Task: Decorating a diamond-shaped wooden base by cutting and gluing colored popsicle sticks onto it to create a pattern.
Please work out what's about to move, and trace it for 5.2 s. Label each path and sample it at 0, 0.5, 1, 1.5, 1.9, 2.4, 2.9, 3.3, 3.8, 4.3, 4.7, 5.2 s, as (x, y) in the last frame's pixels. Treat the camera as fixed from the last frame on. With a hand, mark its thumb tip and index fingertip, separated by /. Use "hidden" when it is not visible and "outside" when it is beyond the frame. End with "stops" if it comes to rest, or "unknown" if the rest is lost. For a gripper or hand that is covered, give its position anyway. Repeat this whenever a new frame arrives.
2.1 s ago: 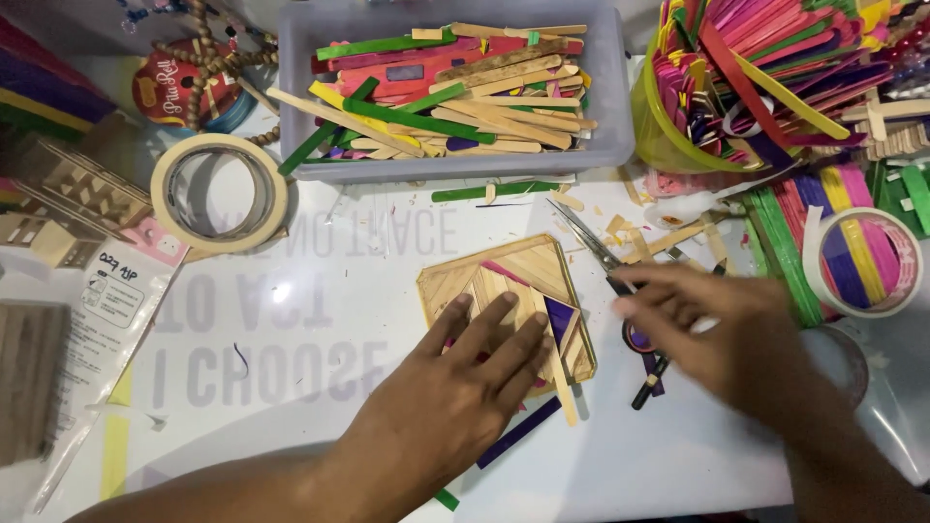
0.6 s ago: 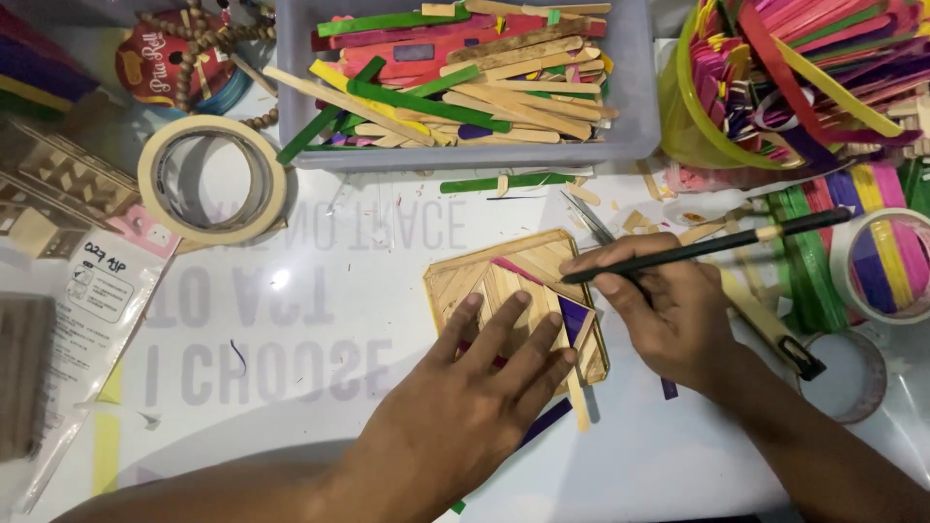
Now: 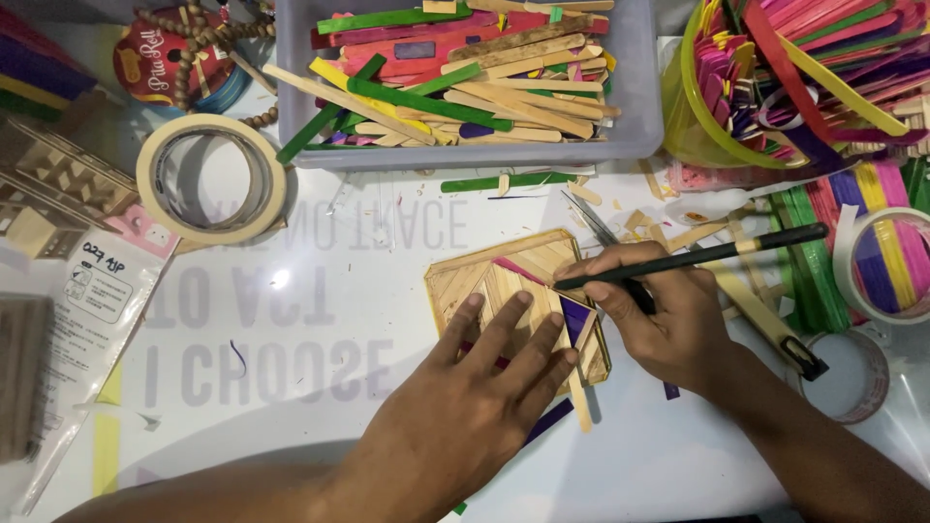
black pencil: (692, 257) (690, 259) (699, 261) (752, 250) (616, 250) (615, 276) stops
black-handled scissors: (604, 240) (604, 240) (604, 240) (604, 240) (604, 240) (645, 274) (761, 319) (687, 345) (668, 336) (653, 335) (649, 336) (646, 332)
plain wooden popsicle stick: (571, 370) (571, 369) (571, 366) (571, 368) (553, 321) (615, 385) (624, 318) (623, 342) (608, 330) (601, 332) stops
left hand: (527, 394)/(573, 350) (525, 396)/(572, 351) (526, 397)/(571, 352) (529, 396)/(578, 354) (579, 395)/(578, 393) (608, 417)/(615, 446) (583, 405)/(588, 381) (580, 399)/(607, 354) (580, 390)/(611, 295) (580, 387)/(613, 281) stops
right hand: (592, 285)/(588, 268) (589, 285)/(585, 268) (590, 285)/(585, 268) (622, 279)/(613, 267) (674, 326)/(661, 301) (659, 319)/(657, 281) (724, 423)/(726, 303) (679, 454)/(650, 331) (656, 449)/(636, 323) (643, 454)/(622, 326) (640, 454)/(622, 327) (633, 448)/(623, 324)

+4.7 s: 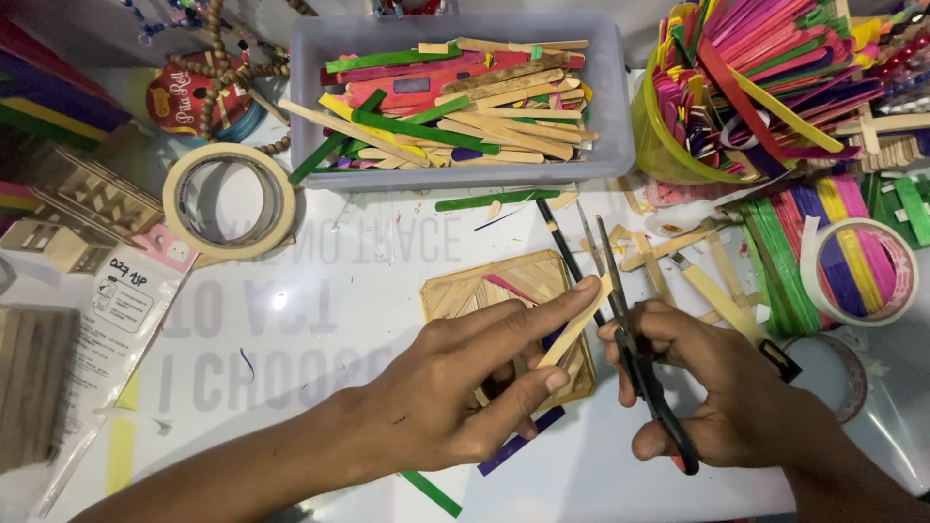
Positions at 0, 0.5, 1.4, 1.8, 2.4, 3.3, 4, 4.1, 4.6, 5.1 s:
black-handled scissors: (628, 337) (626, 334) (681, 298) (629, 297) stops
plain wooden popsicle stick: (575, 325) (575, 326) (573, 321) (540, 308) (565, 368) (553, 346) (546, 336) stops
diamond-shaped wooden base: (506, 317) (506, 317) (506, 317) (506, 317) (506, 317) (508, 339) stops
left hand: (558, 375)/(583, 283) (556, 375)/(583, 284) (550, 368)/(571, 286) (555, 359)/(530, 338) (578, 401)/(540, 386) (511, 380)/(500, 285) (506, 377)/(497, 279) (503, 375)/(496, 279) (502, 378)/(498, 279) (506, 378)/(518, 286)
right hand: (626, 452)/(607, 333) (620, 446)/(608, 330) (660, 396)/(668, 278) (653, 360)/(636, 326) (565, 408)/(577, 399) (587, 400)/(556, 348) (584, 386)/(551, 335) (584, 387)/(549, 332) (583, 385)/(544, 328) (572, 370)/(549, 337)

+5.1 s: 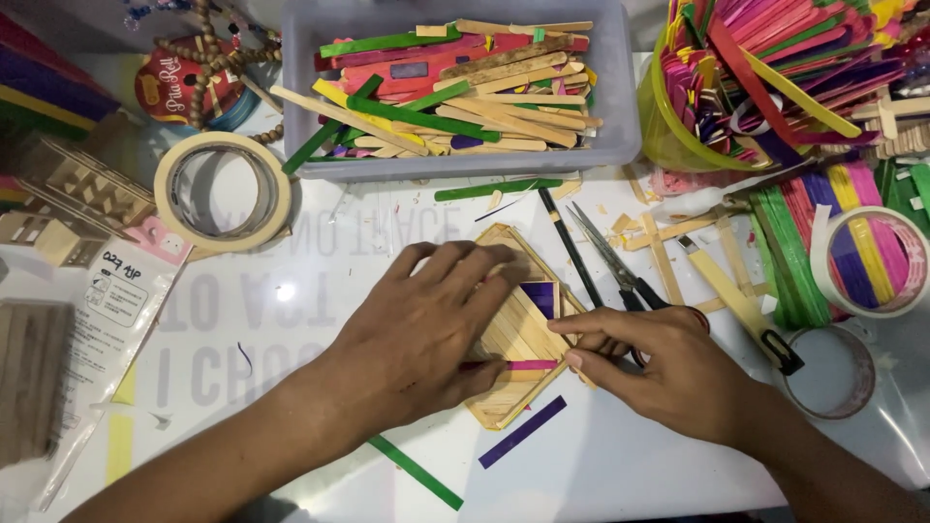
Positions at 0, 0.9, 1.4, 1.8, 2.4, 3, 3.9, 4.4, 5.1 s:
black pencil: (577, 260) (577, 260) (577, 260) (581, 278) (591, 274) (683, 295) (688, 302) stops
plain wooden popsicle stick: (546, 328) (560, 341) (559, 343) (560, 340) (560, 341) (554, 334) stops
left hand: (506, 370)/(518, 276) (490, 343)/(524, 313) (496, 340)/(524, 311) (491, 341)/(526, 312) (490, 345)/(529, 311) (497, 336)/(523, 309) stops
right hand: (573, 361)/(550, 327) (678, 302)/(674, 261) (591, 303)/(588, 270) (603, 312)/(597, 257) (600, 302)/(593, 258) (622, 319)/(615, 318) (595, 336)/(589, 332) stops

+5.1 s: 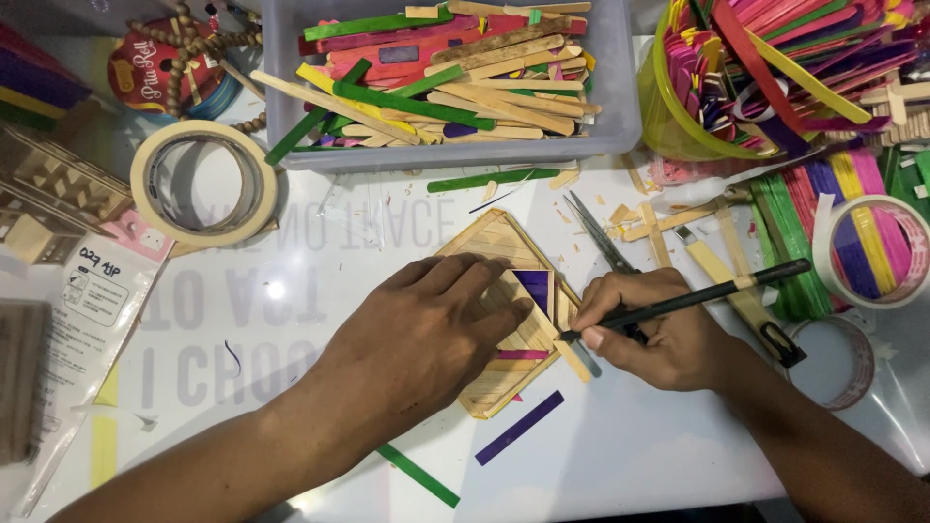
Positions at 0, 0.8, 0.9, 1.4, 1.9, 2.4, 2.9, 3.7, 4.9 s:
black pencil: (686, 301) (687, 301) (686, 302) (686, 301) (687, 301) (691, 294) (690, 296) (687, 301) (731, 279)
right hand: (587, 332)/(582, 328) (587, 333)/(583, 328) (586, 334)/(581, 328) (587, 331)/(582, 326) (586, 334)/(582, 330) (586, 325)/(579, 321) (586, 329)/(580, 324) (589, 333)/(582, 332) (624, 293)/(615, 296)

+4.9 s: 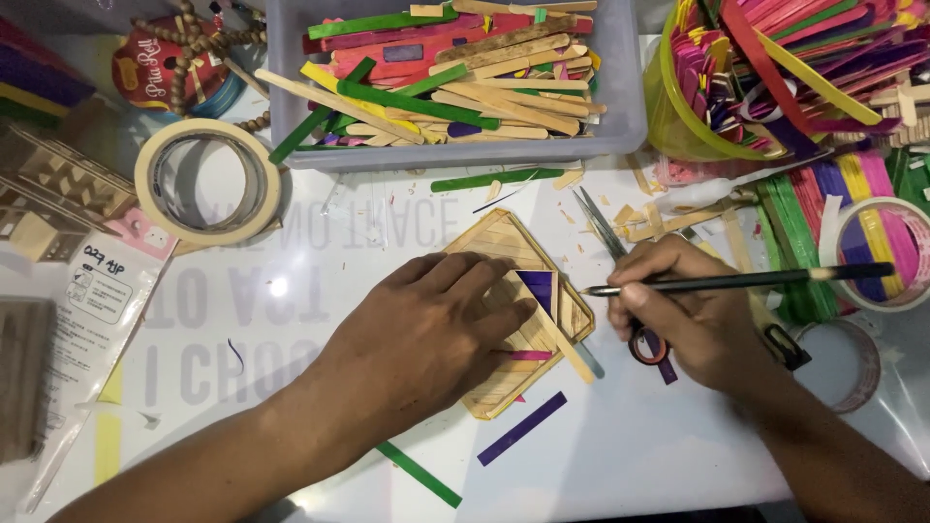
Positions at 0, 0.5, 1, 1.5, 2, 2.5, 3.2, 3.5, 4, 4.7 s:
black pencil: (738, 280) (557, 263) stops
black-handled scissors: (616, 250) (616, 250) (632, 281) (730, 310) (614, 424) (602, 412) (582, 390) (572, 387) (575, 386) (580, 378)
plain wooden popsicle stick: (557, 334) (559, 338) (574, 307) (529, 315) (537, 299) (543, 305) (539, 299) stops
left hand: (508, 339)/(527, 308) (512, 317)/(535, 292) (528, 317)/(529, 309) (496, 294)/(518, 289) (508, 296)/(475, 247) (515, 307)/(497, 262) (512, 297)/(503, 270) (514, 289)/(496, 273) stops
right hand: (627, 293)/(619, 296) (651, 307)/(669, 299) (644, 354)/(644, 303) (725, 374)/(700, 273) (634, 505)/(577, 364) (639, 500)/(572, 370) (632, 491)/(561, 367) (633, 485)/(560, 361) (627, 483)/(557, 362) (618, 483)/(562, 366)

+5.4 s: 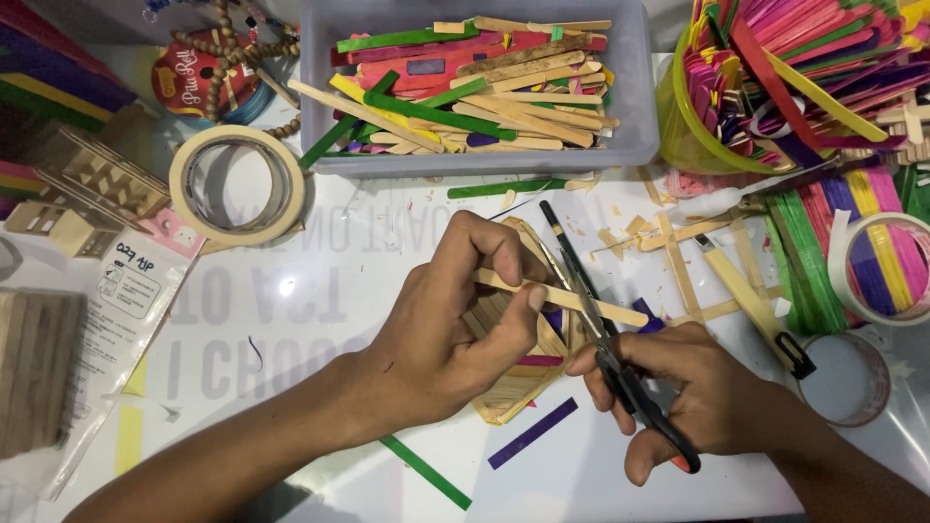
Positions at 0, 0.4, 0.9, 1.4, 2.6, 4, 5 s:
black-handled scissors: (610, 359) (610, 359) (610, 360) (609, 364) (650, 291) (630, 272) (629, 272)
plain wooden popsicle stick: (559, 298) (561, 298) (560, 299) (566, 305) (557, 292) (555, 320) (541, 320)
left hand: (536, 294)/(504, 284) (533, 295)/(504, 284) (531, 297)/(503, 286) (537, 304)/(507, 293) (548, 293)/(570, 280) (556, 321)/(562, 325) (527, 345)/(526, 276)
right hand: (635, 479)/(580, 373) (628, 481)/(580, 374) (621, 476)/(583, 375) (638, 500)/(574, 376) (658, 381)/(661, 274) (622, 338)/(627, 305) (565, 340)/(560, 324)

